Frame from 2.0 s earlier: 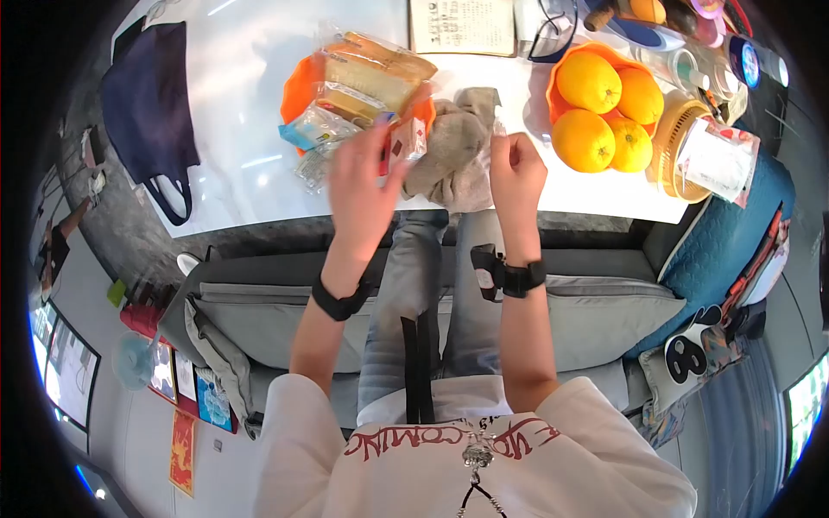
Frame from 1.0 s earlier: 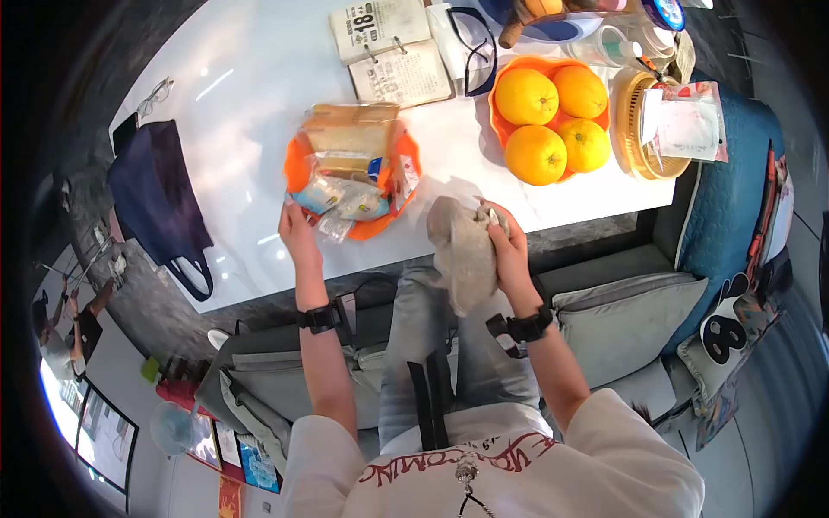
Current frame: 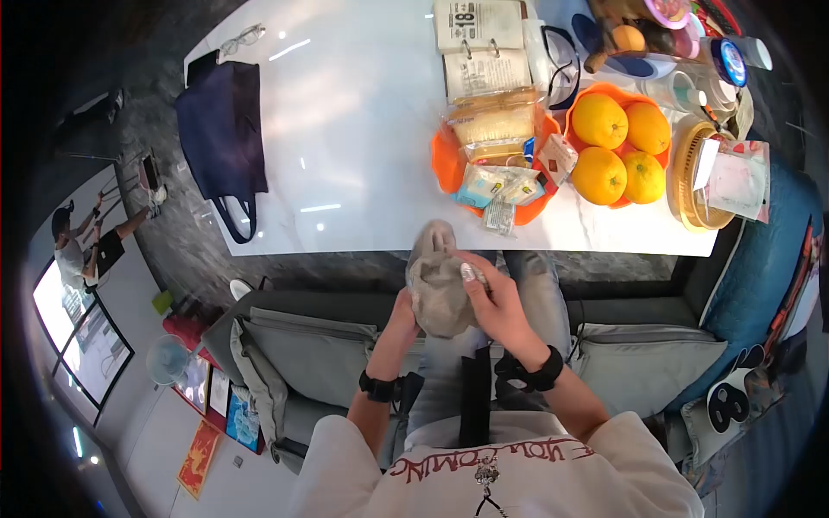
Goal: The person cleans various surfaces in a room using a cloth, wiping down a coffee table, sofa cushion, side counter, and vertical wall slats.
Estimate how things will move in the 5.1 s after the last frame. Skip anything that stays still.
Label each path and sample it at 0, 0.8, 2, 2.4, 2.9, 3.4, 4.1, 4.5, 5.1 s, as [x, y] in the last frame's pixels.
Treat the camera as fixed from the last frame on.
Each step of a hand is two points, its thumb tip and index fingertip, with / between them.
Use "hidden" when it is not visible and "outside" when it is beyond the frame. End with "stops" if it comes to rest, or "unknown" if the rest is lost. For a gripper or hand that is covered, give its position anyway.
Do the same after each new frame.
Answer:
beige cleaning cloth: [440, 285] [355, 146] [369, 195] [346, 280] [370, 394] [406, 362] [251, 377] [266, 393] [234, 368]
long gray sofa cushion: [259, 382] [259, 382] [259, 382] [259, 382] [259, 382] [259, 382] [264, 389] [251, 404] [246, 397]
left hand: [419, 275]/[436, 270] [355, 172]/[347, 146] [375, 223]/[361, 217] [339, 296]/[346, 285] [384, 395]/[393, 389] [405, 353]/[409, 352] [254, 388]/[265, 381] [273, 404]/[277, 407] [229, 378]/[240, 367]
right hand: [467, 277]/[459, 255] [345, 173]/[345, 147] [390, 177]/[402, 157] [353, 221]/[376, 223] [281, 259]/[303, 255] [248, 327]/[248, 315] [250, 350]/[243, 339] [224, 387]/[221, 378] [209, 368]/[204, 354]

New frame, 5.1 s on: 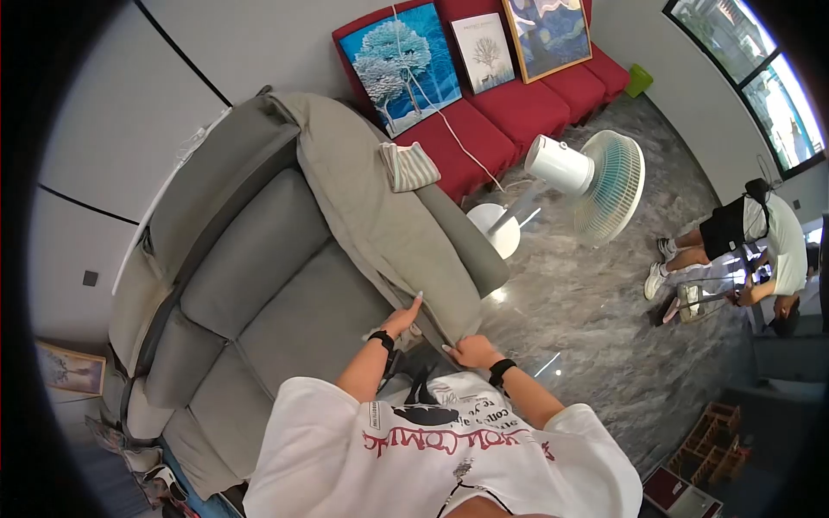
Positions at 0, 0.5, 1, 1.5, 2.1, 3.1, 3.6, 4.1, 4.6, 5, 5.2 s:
beige cleaning cloth: [411, 337] [389, 333] [406, 337] [396, 312] [393, 305] [398, 287] [394, 286] [357, 313] [346, 343] [350, 353] [354, 360]
long gray sofa cushion: [389, 220] [378, 226] [390, 219] [384, 217] [379, 201] [367, 184] [371, 188] [374, 231] stops
striped fabric pouch: [409, 167] [409, 167] [409, 167] [409, 167] [409, 167] [441, 161] [426, 127] [378, 216] stops
left hand: [418, 294]/[410, 312] [394, 287]/[391, 302] [425, 311]/[408, 325] [407, 279]/[404, 296] [405, 269]/[394, 288] [416, 257]/[400, 275] [409, 252]/[396, 272] [337, 302]/[343, 319] [321, 351]/[323, 364] [334, 367]/[336, 377] [336, 376]/[337, 385]
right hand: [448, 346]/[465, 353] [417, 350]/[438, 341] [465, 344]/[483, 350] [444, 361]/[467, 366] [467, 239]/[476, 249] [451, 159]/[448, 168] [425, 117]/[430, 121] [381, 240]/[386, 257] [336, 511]/[358, 498] outside outside

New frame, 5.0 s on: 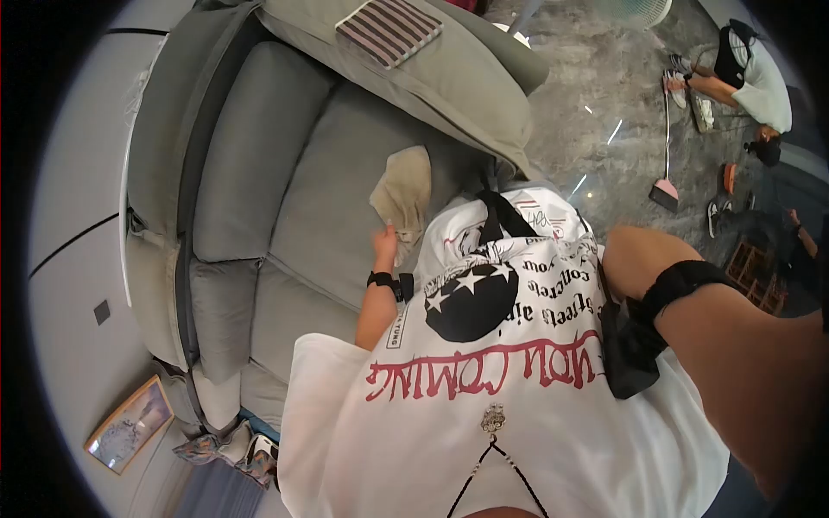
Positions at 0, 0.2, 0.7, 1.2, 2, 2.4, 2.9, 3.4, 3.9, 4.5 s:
beige cleaning cloth: [403, 194] [409, 202] [447, 193] [461, 238] [407, 315] [358, 290] [309, 226] [312, 227] [357, 234] [407, 213]
clear plastic wrapper: hidden hidden hidden hidden hidden [236, 300] [267, 262] [270, 262] [274, 277] [359, 312]
left hand: [390, 217]/[395, 230] [396, 227]/[399, 238] [434, 207]/[436, 218] [434, 248]/[442, 250] [390, 346]/[376, 328] [338, 306]/[330, 298] [277, 259]/[279, 261] [275, 258]/[278, 258] [293, 284]/[298, 284] [411, 302]/[418, 304]
right hand: [746, 386]/[694, 361] [769, 360]/[724, 343] [816, 252]/[790, 253] [784, 357]/[748, 368] [361, 279]/[359, 274] [340, 275]/[352, 262] [331, 257]/[312, 247] [314, 238]/[298, 238] [356, 250]/[363, 239] [403, 212]/[415, 202]

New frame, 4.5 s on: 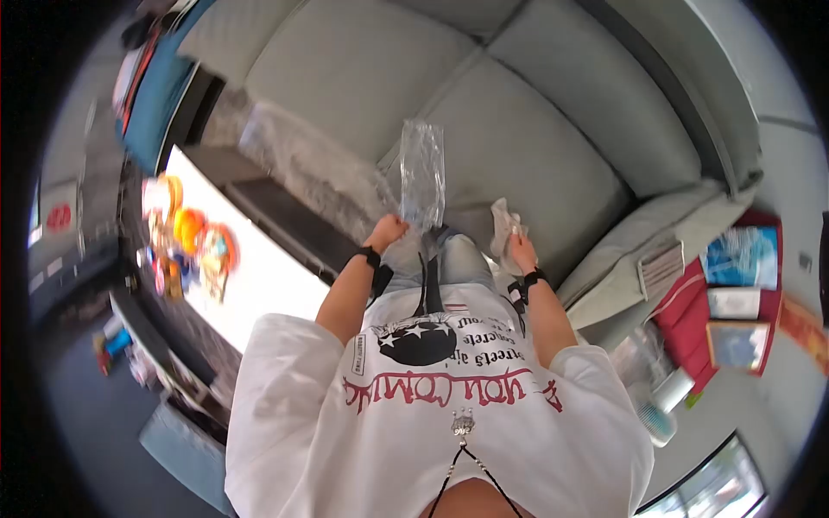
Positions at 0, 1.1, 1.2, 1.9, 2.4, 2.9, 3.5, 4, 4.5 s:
beige cleaning cloth: [506, 231] [418, 243] [405, 246] [368, 233] [361, 300] [356, 317] [281, 313] [290, 308] [297, 303]
clear plastic wrapper: [422, 175] [339, 329] [340, 347] [353, 368] [348, 388] [410, 395] [300, 392] [317, 366] [341, 358]
left hand: [408, 223]/[401, 228] [389, 337]/[394, 341] [390, 347]/[399, 349] [395, 347]/[400, 348] [387, 376]/[394, 374] [449, 388]/[458, 383] [304, 377]/[307, 380] [323, 333]/[325, 332] [341, 345]/[354, 340]
right hand: [512, 230]/[513, 238] [406, 231]/[419, 227] [392, 237]/[404, 230] [352, 239]/[365, 225] [350, 309]/[358, 291] [347, 323]/[350, 306] [292, 317]/[281, 314] [318, 312]/[301, 315] [306, 315]/[291, 315]

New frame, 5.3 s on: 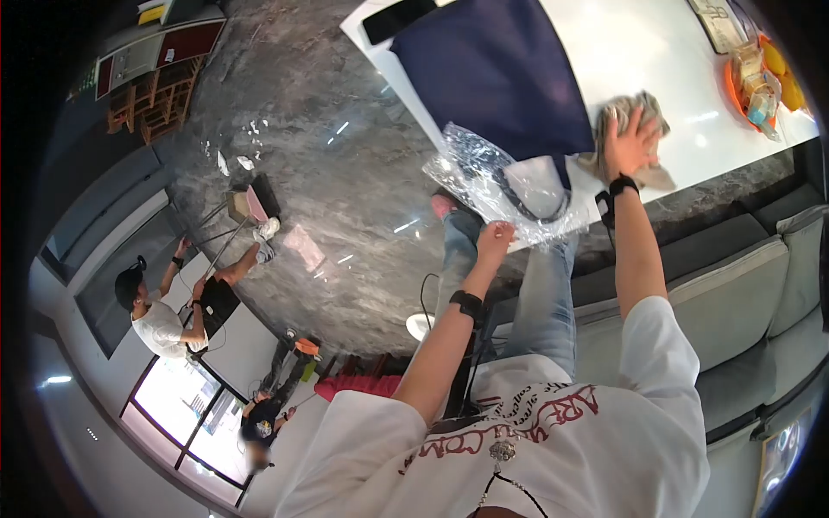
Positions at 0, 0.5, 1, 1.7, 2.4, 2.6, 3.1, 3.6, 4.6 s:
beige cleaning cloth: [630, 140] [579, 233] [565, 264] [300, 94] outside outside outside hidden hidden
clear plastic wrapper: [503, 188] [405, 217] [270, 198] [242, 132] [242, 132] [242, 132] [242, 132] [242, 132] hidden
left hand: [510, 222]/[507, 224] [398, 243]/[402, 247] [271, 220]/[282, 210] [297, 112]/[306, 103] outside outside outside outside unknown
right hand: [611, 114]/[639, 105] [584, 220]/[587, 209] [574, 256]/[583, 256] [287, 70]/[303, 62] outside outside unknown

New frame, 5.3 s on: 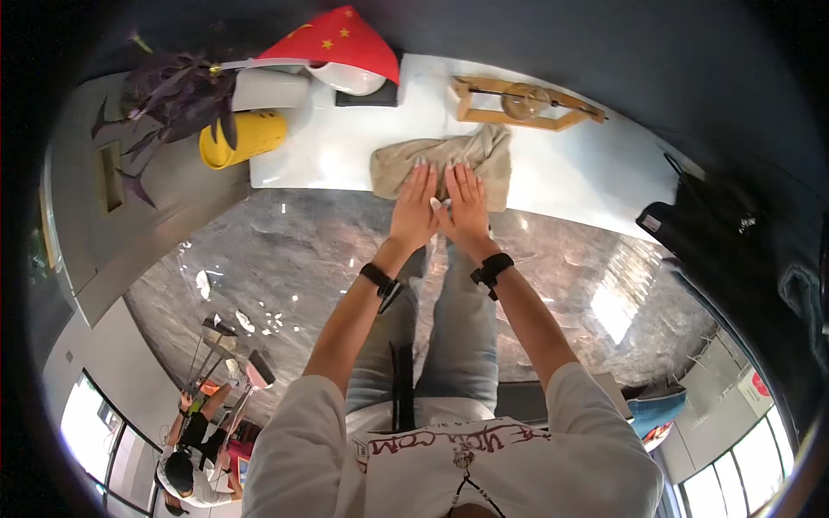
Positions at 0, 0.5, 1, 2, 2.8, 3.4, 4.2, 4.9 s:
beige cleaning cloth: [442, 168] [437, 159] [517, 184] [533, 184] [363, 161] [533, 342] hidden hidden
left hand: [440, 200]/[433, 166] [432, 159]/[428, 137] [504, 219]/[518, 193] [528, 227]/[540, 188] [369, 172]/[365, 146] [490, 335]/[511, 310] unknown
right hand: [436, 198]/[450, 166] [431, 175]/[436, 146] [530, 209]/[547, 188] [546, 210]/[566, 191] [590, 339]/[597, 320] [567, 337]/[598, 293] unknown

